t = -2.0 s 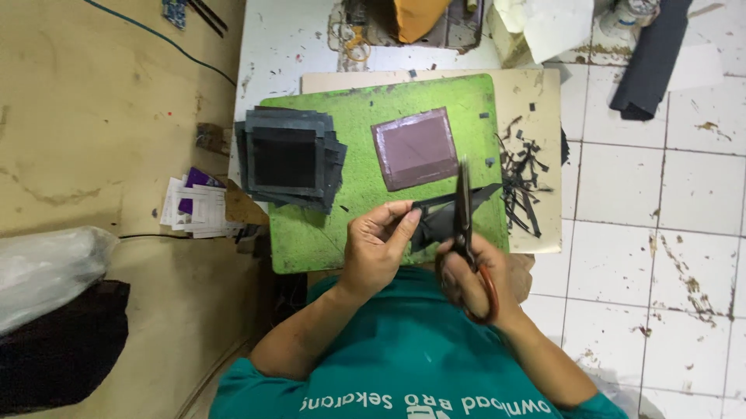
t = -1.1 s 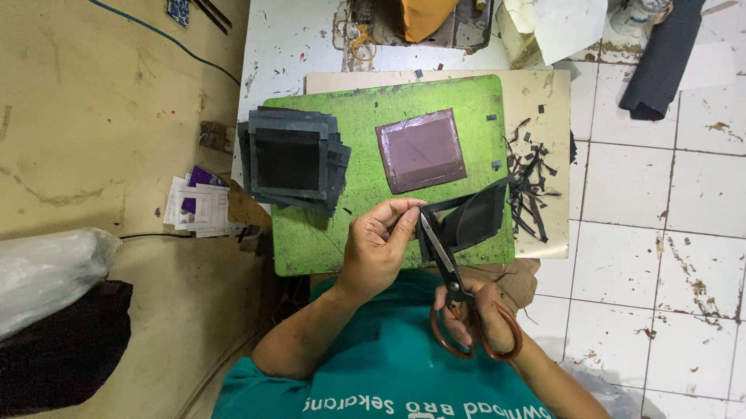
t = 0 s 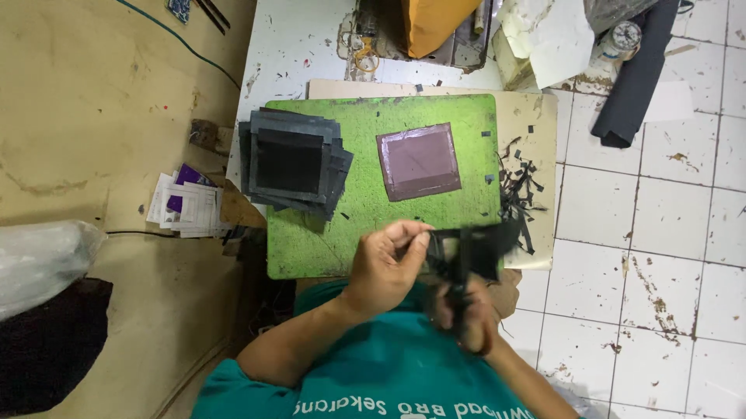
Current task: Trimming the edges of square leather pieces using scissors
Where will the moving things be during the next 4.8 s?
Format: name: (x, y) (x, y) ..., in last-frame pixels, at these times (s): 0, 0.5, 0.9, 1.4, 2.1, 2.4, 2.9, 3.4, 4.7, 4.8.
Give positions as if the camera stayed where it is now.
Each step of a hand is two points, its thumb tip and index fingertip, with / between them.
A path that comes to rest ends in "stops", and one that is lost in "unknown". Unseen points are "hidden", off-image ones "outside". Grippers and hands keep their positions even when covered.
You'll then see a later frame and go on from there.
large scissors with brown handles: (459, 285) (456, 302) (443, 298) (447, 298) (453, 297) (455, 296) (471, 300) (474, 302) (485, 254) (476, 263)
black square leather piece: (476, 248) (465, 242) (474, 245) (480, 247) (477, 239) (476, 237) (462, 244) (461, 250) (443, 274) (440, 277)
left hand: (427, 238)/(435, 235) (420, 236)/(427, 231) (424, 238)/(429, 232) (427, 241)/(432, 233) (428, 237)/(434, 231) (427, 236)/(434, 228) (420, 235)/(429, 222) (425, 238)/(436, 229) (434, 255)/(437, 253) (435, 255)/(444, 252)
right hand: (480, 308)/(438, 301) (493, 307)/(440, 325) (479, 313)/(427, 313) (488, 315)/(429, 315) (499, 304)/(437, 314) (479, 300)/(436, 317) (507, 302)/(458, 324) (487, 306)/(460, 328) (449, 274)/(463, 249) (439, 266)/(454, 245)

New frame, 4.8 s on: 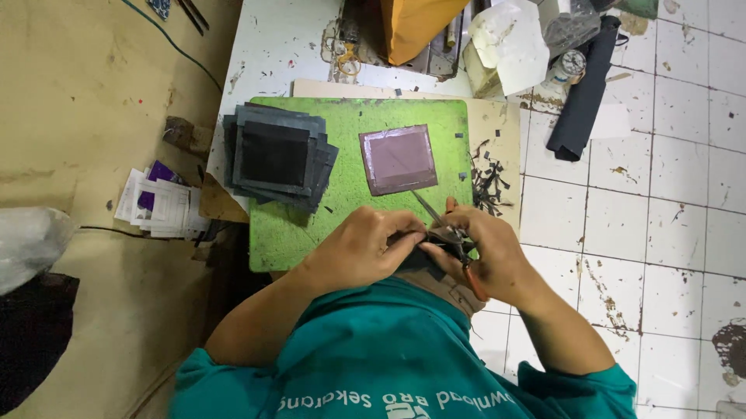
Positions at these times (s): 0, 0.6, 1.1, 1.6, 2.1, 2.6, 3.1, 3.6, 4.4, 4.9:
large scissors with brown handles: (458, 241) (502, 204) (463, 234) (480, 219) (459, 257) (455, 277) (465, 264) (486, 235) (479, 216) (491, 207)
black square leather piece: (425, 255) (412, 270) (412, 260) (414, 278) (416, 270) (418, 268) (421, 270) (421, 265) (426, 272) (429, 252)
left hand: (422, 234)/(429, 232) (421, 234)/(431, 234) (422, 240)/(430, 233) (428, 241)/(436, 235) (414, 236)/(423, 226) (422, 236)/(427, 227) (421, 237)/(425, 229) (421, 229)/(433, 234) (426, 241)/(434, 244) (371, 224)/(372, 235)
right hand: (424, 246)/(439, 224) (450, 215)/(467, 209) (434, 232)/(447, 226) (440, 231)/(456, 220) (456, 262)/(459, 245) (440, 279)/(439, 285) (457, 271)/(444, 270) (442, 241)/(461, 233) (438, 231)/(455, 216) (451, 217)/(473, 205)

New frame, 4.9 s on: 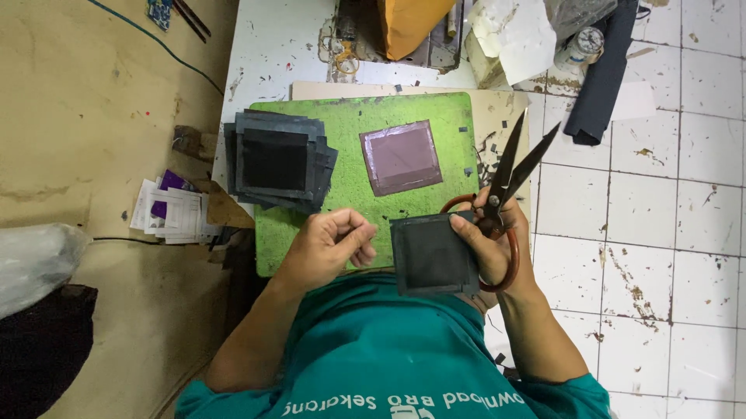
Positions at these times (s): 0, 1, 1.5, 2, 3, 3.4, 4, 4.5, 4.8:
large scissors with brown handles: (494, 206) (454, 188) (468, 213) (481, 287) (542, 265) (557, 275) (550, 269) (518, 263) (520, 250)
black square leather piece: (435, 253) (405, 233) (269, 152) (261, 154) stops
left hand: (371, 228)/(373, 240) (354, 300)/(356, 267) (286, 204)/(256, 201) (344, 237)/(338, 213) (518, 249)/(495, 196) (447, 284)/(425, 232) (500, 223)/(500, 190) (403, 158)/(377, 120) (406, 165)/(396, 148)
right hand: (453, 217)/(476, 204) (410, 208)/(433, 190) (447, 228)/(442, 222) (495, 297)/(464, 298) (539, 273)/(518, 267) (553, 283)/(537, 282) (546, 281)/(529, 278) (505, 274)/(502, 273) (495, 258)/(498, 255)

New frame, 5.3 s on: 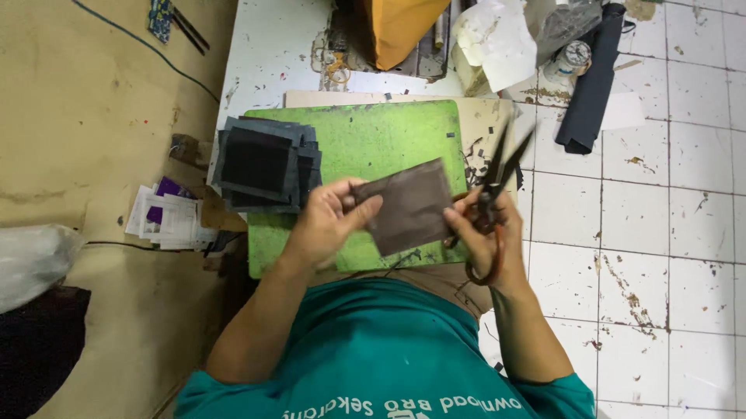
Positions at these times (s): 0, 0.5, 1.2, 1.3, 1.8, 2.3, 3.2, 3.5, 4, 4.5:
large scissors with brown handles: (488, 198) (467, 208) (407, 222) (409, 223) (406, 233) (427, 223) (412, 269) (413, 264) (454, 253) (463, 204)
mauve-brown square leather piece: (407, 207) (399, 192) (394, 192) (394, 193) (396, 195) (393, 191) (403, 188) (403, 187) (400, 188) (417, 188)
left hand: (383, 202)/(381, 193) (378, 225)/(379, 216) (382, 225)/(388, 227) (383, 222)/(389, 228) (391, 231)/(390, 230) (381, 216)/(386, 220) (383, 219)/(390, 226) (383, 219)/(386, 228) (384, 213)/(391, 215) (398, 258)/(410, 249)
right hand: (437, 212)/(457, 203) (434, 188)/(456, 184) (385, 224)/(389, 216) (387, 224)/(391, 217) (394, 229)/(392, 222) (394, 229)/(407, 223) (428, 260)/(398, 288) (427, 258)/(398, 285) (470, 245)/(434, 263) (421, 218)/(434, 204)

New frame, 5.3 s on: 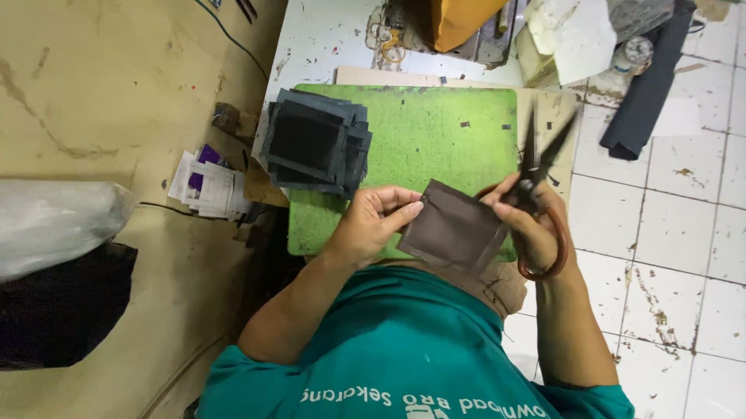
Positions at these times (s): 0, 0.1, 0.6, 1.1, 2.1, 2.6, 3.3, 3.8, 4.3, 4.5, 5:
large scissors with brown handles: (527, 187) (530, 185) (521, 175) (519, 176) (547, 157) (475, 196) (465, 205) (465, 204) (482, 200) (474, 205) (487, 194)
mauve-brown square leather piece: (455, 227) (453, 222) (455, 220) (455, 219) (470, 196) (459, 185) stops
left hand: (420, 206)/(426, 197) (417, 205)/(420, 197) (414, 207)/(417, 201) (419, 203)/(417, 199) (425, 190)/(426, 183) (434, 200)/(439, 193) (434, 198)/(442, 194) (434, 196)/(441, 194) (438, 198)/(446, 197) stops
right hand: (487, 205)/(489, 186) (485, 200)/(497, 181) (481, 193)/(499, 175) (477, 191)/(496, 175) (501, 164)/(524, 154) (440, 194)/(463, 191) (446, 196)/(457, 194) (447, 196)/(455, 194) (445, 197)/(469, 189) (456, 200)/(468, 197) (454, 194)/(466, 190)

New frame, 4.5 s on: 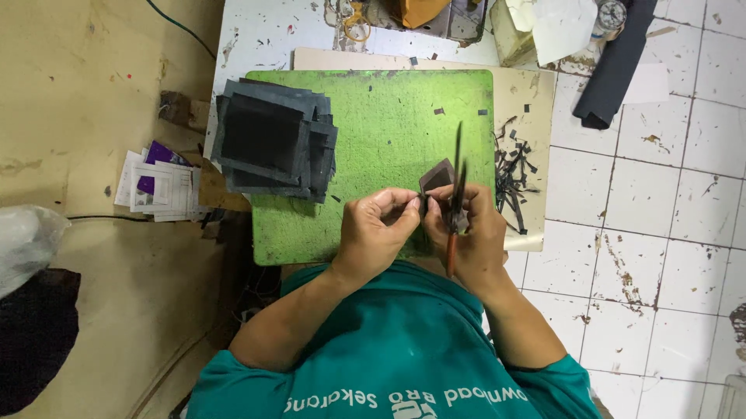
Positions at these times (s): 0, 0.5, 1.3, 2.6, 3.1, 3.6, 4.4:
large scissors with brown handles: (455, 209) (469, 197) (438, 273) (468, 248) (447, 260) (448, 272) (451, 272)
mauve-brown square leather piece: (441, 192) (437, 193) (450, 195) (433, 198) (429, 191) (448, 178) (458, 172)
left hand: (416, 203)/(422, 200) (416, 197)/(425, 200) (403, 197)/(411, 191) (397, 186)/(407, 185) (393, 207)/(390, 181) (418, 205)/(406, 169) (428, 202)/(424, 180)
right hand: (435, 204)/(448, 202) (433, 198)/(446, 194) (464, 276)/(422, 294) (507, 242)/(447, 267) (471, 257)/(430, 280) (480, 272)/(428, 293) (484, 270)/(431, 295)

